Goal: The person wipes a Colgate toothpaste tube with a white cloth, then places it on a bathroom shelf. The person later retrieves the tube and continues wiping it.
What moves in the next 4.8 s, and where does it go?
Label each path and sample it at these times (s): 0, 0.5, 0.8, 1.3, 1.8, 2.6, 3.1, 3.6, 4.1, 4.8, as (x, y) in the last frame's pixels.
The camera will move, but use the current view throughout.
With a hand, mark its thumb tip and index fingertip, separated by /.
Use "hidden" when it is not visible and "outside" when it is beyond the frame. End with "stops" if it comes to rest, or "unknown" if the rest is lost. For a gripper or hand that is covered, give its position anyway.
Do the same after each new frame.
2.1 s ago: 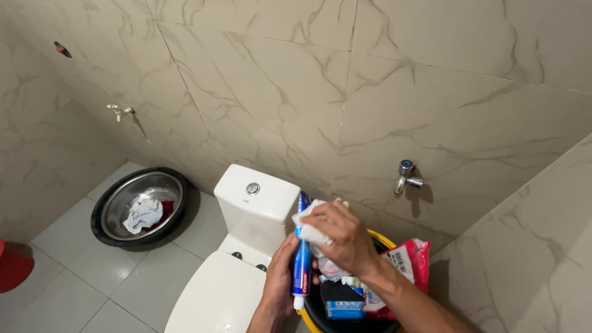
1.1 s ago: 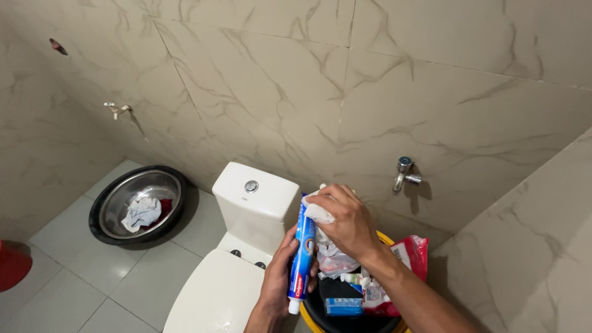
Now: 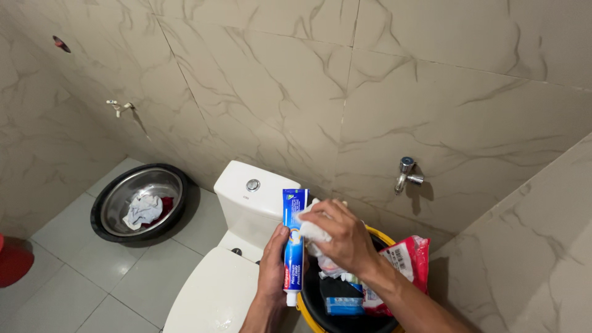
Colgate toothpaste tube: (294, 248) (290, 239) (306, 252) (291, 237) (285, 231) (292, 238) (298, 244) (303, 244) (298, 240) (297, 236)
white cloth: (314, 230) (308, 244) (325, 211) (307, 246) (304, 251) (309, 230) (313, 223) (318, 218) (316, 222) (321, 214)
left hand: (284, 229)/(299, 223) (278, 226)/(290, 215) (296, 234)/(310, 224) (278, 219)/(294, 213) (269, 220)/(283, 217) (278, 221)/(291, 213) (285, 226)/(300, 218) (289, 223)/(305, 218) (284, 224)/(297, 215) (283, 220)/(298, 212)
right hand: (308, 236)/(302, 218) (303, 256)/(297, 239) (316, 214)/(313, 198) (305, 261)/(295, 239) (306, 269)/(292, 250) (302, 238)/(297, 219) (308, 228)/(304, 209) (314, 225)/(309, 205) (312, 227)/(306, 207) (321, 218)/(316, 194)

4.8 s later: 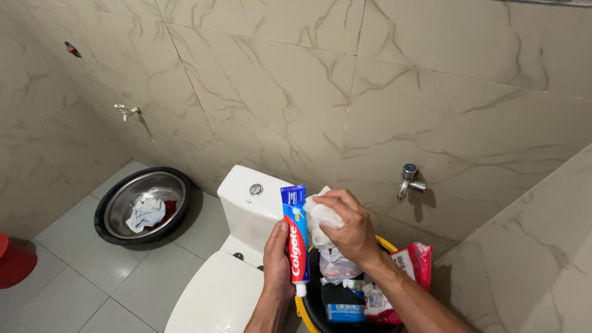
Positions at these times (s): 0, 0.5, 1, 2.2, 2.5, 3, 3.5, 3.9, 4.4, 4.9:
Colgate toothpaste tube: (297, 240) (301, 239) (304, 241) (306, 248) (293, 233) (279, 226) (276, 223) (273, 221) (268, 218) (278, 224)
white cloth: (321, 218) (327, 213) (324, 214) (331, 201) (306, 240) (301, 256) (299, 257) (303, 256) (314, 242) (314, 233)
left hand: (283, 224)/(298, 216) (289, 222)/(301, 212) (293, 225)/(303, 214) (296, 227)/(307, 218) (279, 219)/(294, 210) (264, 212)/(287, 214) (259, 210)/(281, 207) (257, 208)/(274, 196) (248, 207)/(273, 206) (254, 205)/(285, 208)
right hand: (321, 222)/(316, 198) (329, 213)/(325, 190) (325, 217)/(318, 196) (332, 205)/(326, 186) (309, 255)/(299, 234) (299, 262)/(283, 255) (300, 273)/(293, 254) (313, 273)/(301, 251) (321, 256)/(310, 230) (318, 241)/(310, 220)

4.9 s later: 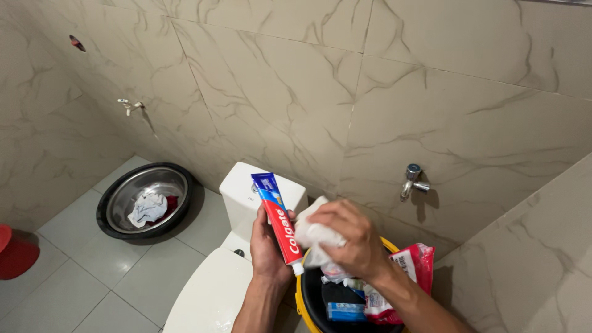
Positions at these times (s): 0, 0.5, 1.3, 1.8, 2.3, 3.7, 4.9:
Colgate toothpaste tube: (280, 223) (305, 236) (306, 238) (306, 243) (307, 244) (307, 239) (305, 236)
white cloth: (317, 233) (325, 214) (331, 211) (326, 207) (318, 211) (314, 224) (319, 218)
left hand: (257, 203)/(288, 207) (294, 223)/(291, 203) (303, 230)/(308, 220) (286, 225)/(306, 217) (283, 221)/(306, 210) (288, 219)/(305, 208) (288, 221)/(299, 204)
right hand: (321, 242)/(313, 220) (326, 220)/(320, 202) (333, 216)/(328, 196) (324, 217)/(320, 201) (318, 220)/(310, 204) (313, 238)/(306, 220) (318, 227)/(314, 207)

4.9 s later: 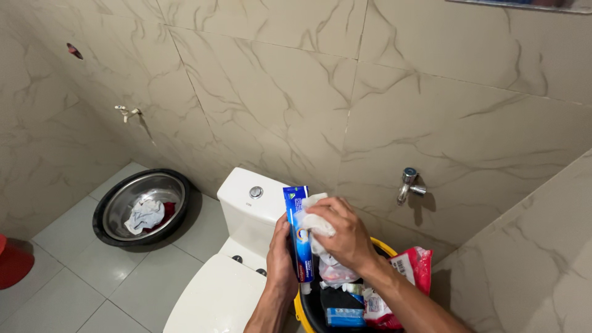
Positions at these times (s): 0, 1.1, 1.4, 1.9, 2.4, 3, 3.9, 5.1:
Colgate toothpaste tube: (301, 240) (301, 237) (298, 240) (295, 241) (297, 236) (304, 242) (301, 249) (304, 253)
white cloth: (314, 221) (320, 210) (308, 224) (303, 212) (307, 211) (316, 208) (320, 213) (305, 222)
left hand: (284, 225)/(295, 208) (287, 226)/(291, 209) (287, 231)/(293, 212) (290, 230)/(287, 214) (308, 242)/(289, 211) (308, 242)/(299, 209) (314, 243)/(304, 221) (309, 250)/(301, 214)
right hand: (314, 230)/(310, 210) (323, 217)/(319, 196) (308, 236)/(299, 218) (301, 222)/(294, 207) (307, 221)/(300, 200) (312, 214)/(308, 198) (316, 214)/(323, 191) (309, 237)/(300, 208)

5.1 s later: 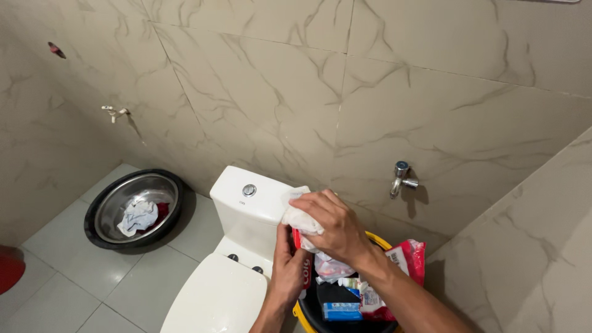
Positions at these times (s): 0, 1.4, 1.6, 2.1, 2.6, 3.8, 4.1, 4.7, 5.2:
Colgate toothpaste tube: (301, 250) (256, 221) (262, 228) (259, 231) (280, 242) (293, 245) (298, 248) (303, 244) (302, 241)
white cloth: (302, 218) (295, 247) (310, 247) (309, 248) (302, 234) (303, 225) (311, 212) (317, 201) (313, 209)
left hand: (306, 246)/(298, 211) (244, 214)/(246, 204) (244, 212)/(261, 208) (238, 213)/(261, 200) (262, 221)/(291, 205) (275, 223)/(290, 213) (286, 222)/(298, 212) (291, 221)/(300, 209) (289, 219)/(298, 206)
right hand: (305, 233)/(296, 205) (306, 261)/(295, 242) (308, 245)/(302, 230) (307, 247)/(298, 232) (309, 242)/(295, 227) (305, 235)/(300, 219) (309, 223)/(304, 205) (319, 205)/(313, 189) (314, 216)/(309, 201)

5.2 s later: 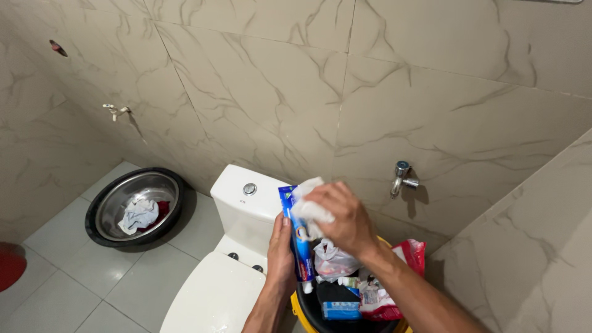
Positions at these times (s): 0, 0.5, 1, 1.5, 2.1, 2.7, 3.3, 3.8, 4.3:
Colgate toothpaste tube: (300, 240) (302, 244) (303, 244) (302, 247) (290, 239) (265, 220) (265, 230) stops
white cloth: (310, 208) (316, 203) (310, 212) (306, 216) (303, 232) (303, 250) (307, 248) (302, 262) (304, 245)
left hand: (286, 219)/(296, 205) (290, 222)/(299, 208) (298, 229)/(302, 216) (293, 230)/(299, 215) (272, 221)/(283, 209) (241, 208)/(264, 203) (239, 204)/(260, 202) (242, 207)/(260, 198) (244, 202)/(257, 203)
right hand: (311, 215)/(307, 200) (320, 211)/(315, 193) (310, 223)/(304, 207) (307, 228)/(298, 206) (307, 246)/(295, 227) (304, 261)/(294, 244) (306, 254)/(300, 242) (301, 272)/(294, 258) (303, 253)/(297, 224)

